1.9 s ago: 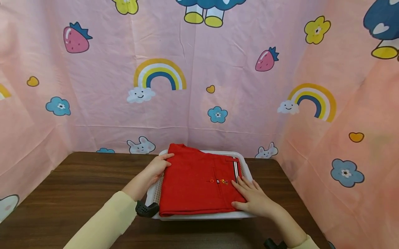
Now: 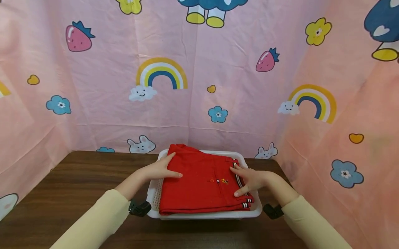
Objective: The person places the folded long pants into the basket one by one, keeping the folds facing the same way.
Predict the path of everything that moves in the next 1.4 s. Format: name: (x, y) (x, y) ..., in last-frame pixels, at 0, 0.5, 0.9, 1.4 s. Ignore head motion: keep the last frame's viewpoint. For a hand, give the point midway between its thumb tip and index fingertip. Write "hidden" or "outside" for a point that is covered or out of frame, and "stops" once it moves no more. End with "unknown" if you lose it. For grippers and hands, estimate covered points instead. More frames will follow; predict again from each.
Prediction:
left hand: (172, 163) (172, 187) (172, 190) unknown
right hand: (225, 179) (229, 194) (229, 196) unknown

